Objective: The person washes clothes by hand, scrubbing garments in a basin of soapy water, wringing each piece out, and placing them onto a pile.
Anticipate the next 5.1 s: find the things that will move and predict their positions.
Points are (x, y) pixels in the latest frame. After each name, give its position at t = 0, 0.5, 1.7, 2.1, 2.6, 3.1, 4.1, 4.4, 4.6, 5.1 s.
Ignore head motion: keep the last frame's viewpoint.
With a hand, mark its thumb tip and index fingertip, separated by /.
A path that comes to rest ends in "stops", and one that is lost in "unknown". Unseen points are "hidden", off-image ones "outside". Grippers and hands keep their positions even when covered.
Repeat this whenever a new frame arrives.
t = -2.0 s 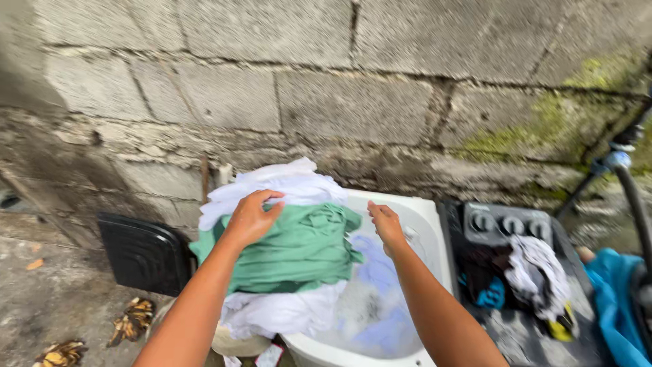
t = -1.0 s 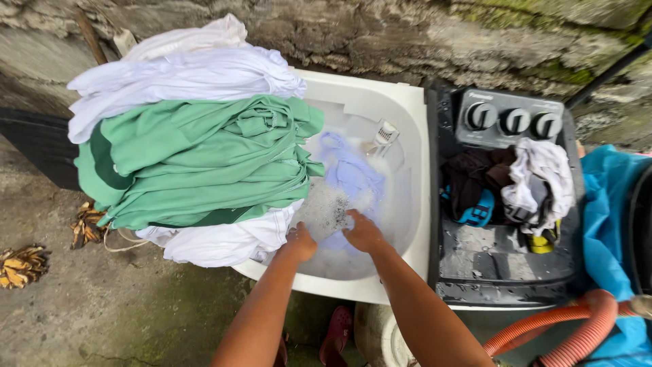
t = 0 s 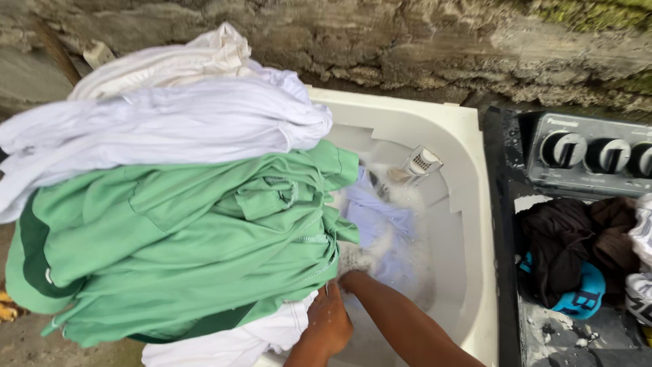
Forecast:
white T-shirt: hidden (386, 267) (532, 174) (510, 159) (412, 266) (413, 212) (434, 206) (450, 226) (438, 239) (424, 277)
left hand: (340, 319)/(328, 278) (376, 278)/(361, 227) (404, 246)/(388, 226) (364, 266)/(356, 265) (382, 195)/(391, 193) (414, 102)/(398, 126) outside (412, 123)/(417, 61) (371, 168)/(393, 149) (340, 250)/(354, 197)
right hand: (329, 294)/(329, 279) (389, 236)/(390, 241) outside unknown

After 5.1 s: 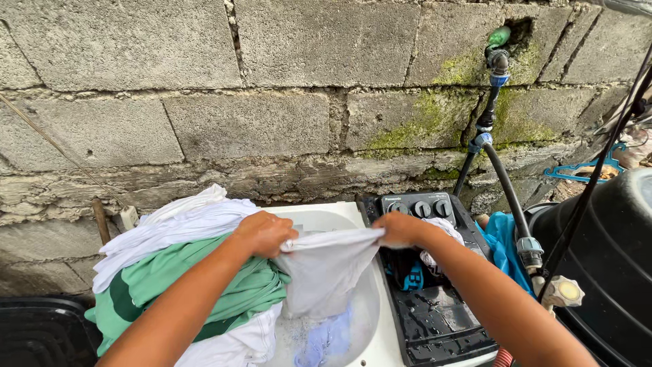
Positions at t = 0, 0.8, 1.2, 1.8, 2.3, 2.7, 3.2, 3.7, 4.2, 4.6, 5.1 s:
white T-shirt: (326, 267) (331, 238) (329, 196) (330, 240) (333, 246) (341, 245) (352, 264) (349, 259) (334, 258) (344, 250) (335, 263)
left hand: (287, 259)/(290, 239) (352, 186)/(343, 170) (349, 235)/(329, 201) (343, 203)/(335, 188) (341, 201)/(328, 182) (304, 228)/(316, 255) (300, 240)/(324, 233) (312, 245)/(335, 248) (345, 284)/(343, 274) (292, 228)/(301, 221) (307, 251)/(314, 227)
right hand: (378, 245)/(373, 241) (329, 199)/(347, 153) (318, 127)/(325, 112) (359, 229)/(359, 220) (319, 232)/(330, 194) (335, 209)/(346, 194) (361, 261)/(377, 248) (354, 211)/(357, 212) (307, 226)/(320, 211) (376, 224)/(383, 222) (339, 231)/(341, 228)

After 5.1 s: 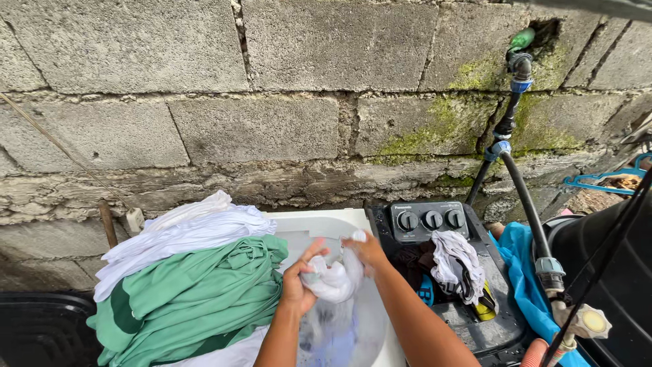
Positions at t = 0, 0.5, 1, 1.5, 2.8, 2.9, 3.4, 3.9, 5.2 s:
white T-shirt: (338, 277) (343, 266) (328, 290) (338, 261) (343, 259) (345, 262) (316, 297) (317, 281) (335, 303)
left hand: (307, 266)/(316, 240) (344, 291)/(350, 280) (300, 252)/(328, 256) (300, 244)/(304, 232) (334, 296)/(333, 276) (349, 301)/(351, 284) (312, 268)/(331, 268) (303, 240)/(316, 238) (393, 339)/(396, 337)
right hand: (343, 243)/(345, 238) (317, 209)/(326, 203) (309, 285)/(315, 274) (377, 241)/(376, 241) (331, 208)/(334, 211) (327, 206)/(331, 211) (300, 301)/(302, 293) (328, 357)/(332, 349) (301, 283)/(307, 288)

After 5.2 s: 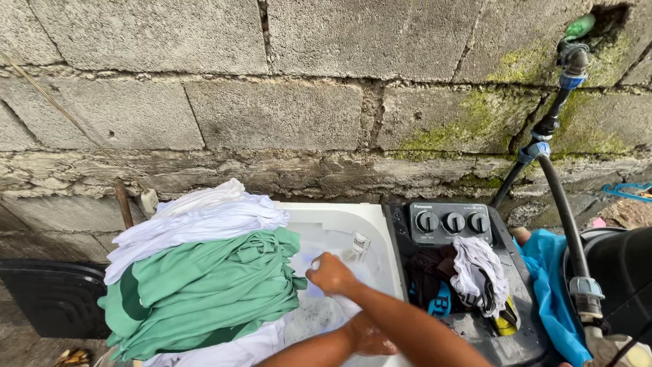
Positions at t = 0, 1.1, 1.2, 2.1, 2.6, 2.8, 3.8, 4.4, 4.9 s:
white T-shirt: (344, 301) (363, 217) (356, 213) (315, 192) (188, 199) (184, 191) (223, 236) (233, 233) (200, 258)
left hand: (402, 346)/(406, 344) (378, 277)/(333, 237) (375, 272)/(336, 239) (281, 251)/(267, 230) (80, 202)/(77, 190) (65, 200)/(55, 196) (173, 267)/(165, 243) (222, 268)/(219, 244) (331, 313)/(317, 289)
right hand: (311, 276)/(316, 283) (360, 158)/(367, 163) (356, 156)/(363, 162) (338, 134)/(346, 139) (234, 210)/(243, 190) (239, 215)/(250, 201) (275, 253)/(269, 234) (294, 245)/(289, 224) (358, 273)/(361, 260)

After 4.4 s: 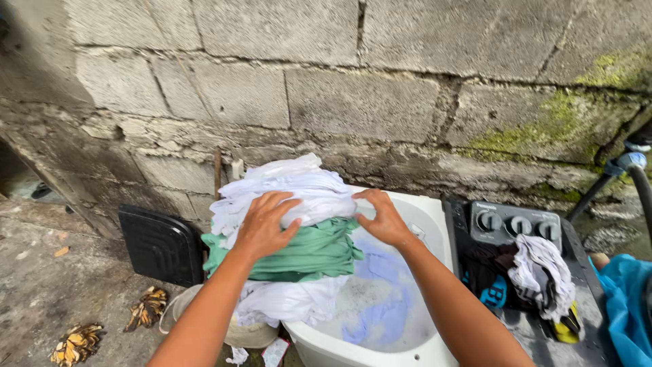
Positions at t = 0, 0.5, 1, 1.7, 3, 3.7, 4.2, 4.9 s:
white T-shirt: (301, 207) (268, 219) stops
pale pink garment: hidden hidden hidden hidden hidden (392, 320) (402, 208) (388, 238)
lavender-blue garment: (379, 298) (379, 298) (379, 298) (379, 298) (374, 257) (362, 317) stops
left hand: (299, 221)/(299, 202) (377, 291)/(366, 269) (342, 309)/(335, 291) (345, 314)/(340, 295) (408, 339)/(401, 339) (392, 293)/(389, 298) (390, 166)/(394, 172) (397, 151)/(383, 166)
right hand: (356, 218)/(354, 199) (407, 261)/(411, 250) (384, 292)/(391, 284) (371, 313)/(370, 305) (386, 280)/(387, 280) (387, 268)/(385, 266) (400, 268)/(391, 276) (410, 211)/(404, 220)

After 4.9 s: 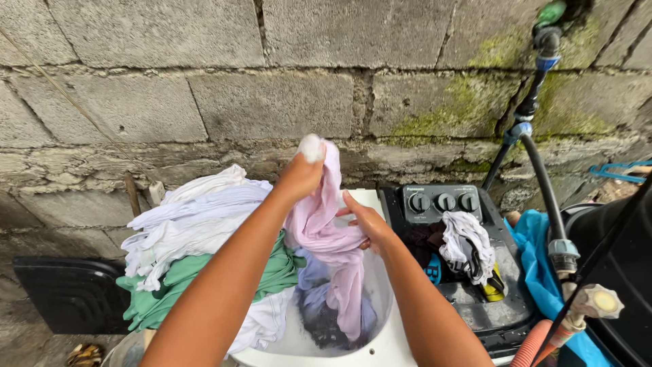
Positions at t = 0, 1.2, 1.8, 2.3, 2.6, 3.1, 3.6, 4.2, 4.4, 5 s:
pale pink garment: (330, 236) (331, 220) (340, 259) (335, 245) (341, 248) (352, 228) (331, 265) (330, 241) (327, 246) (342, 224)
left hand: (324, 149)/(314, 165) (351, 287)/(322, 269) (321, 220)/(324, 220) (337, 219)/(316, 193) (323, 219)/(314, 216) (313, 215)/(304, 226) (329, 201)/(318, 195) (322, 155)/(322, 153) (337, 168)/(337, 166) (327, 232)/(318, 229)
right hand: (347, 206)/(343, 216) (354, 119)/(349, 119) (348, 206)/(339, 207) (347, 193)/(343, 190) (346, 182)/(342, 176) (390, 155)/(388, 153) (335, 205)/(329, 203) (360, 190)/(355, 183) (350, 186)/(346, 185) (356, 151)/(356, 145)

